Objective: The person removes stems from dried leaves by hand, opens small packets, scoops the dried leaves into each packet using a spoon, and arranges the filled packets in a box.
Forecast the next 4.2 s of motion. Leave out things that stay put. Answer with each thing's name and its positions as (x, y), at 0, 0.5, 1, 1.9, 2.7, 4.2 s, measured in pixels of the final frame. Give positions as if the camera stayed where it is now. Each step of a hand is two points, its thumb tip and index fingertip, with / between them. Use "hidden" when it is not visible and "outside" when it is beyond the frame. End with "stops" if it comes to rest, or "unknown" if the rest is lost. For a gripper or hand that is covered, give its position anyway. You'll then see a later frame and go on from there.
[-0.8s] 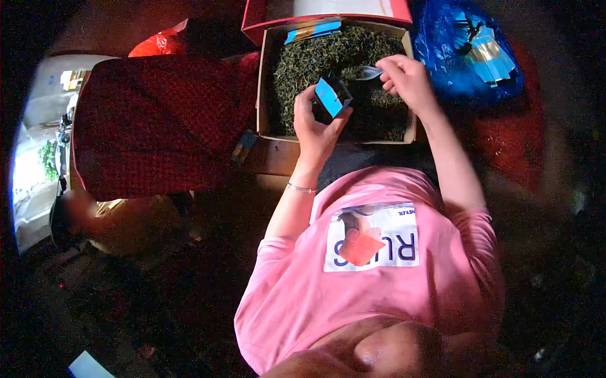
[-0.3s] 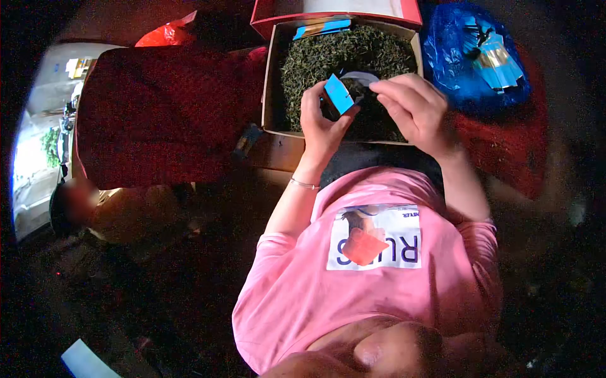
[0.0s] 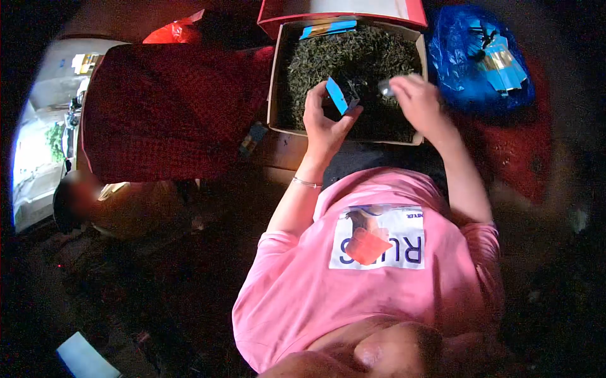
small blue and gold packet: (342, 98) (345, 97) (357, 92) (358, 93) (380, 88) (388, 107)
clear plastic spoon: (386, 88) (392, 99) (394, 109) (394, 109) hidden hidden
left hand: (358, 110)/(331, 85) (364, 110)/(339, 82) (336, 92)/(373, 89) (326, 103)/(370, 91) (395, 115)/(354, 76) (397, 137)/(406, 108)
right hand: (397, 87)/(392, 81) (401, 98)/(403, 80) (467, 106)/(463, 99) (558, 254)/(563, 246) (405, 93)/(411, 86) (419, 115)/(416, 107)

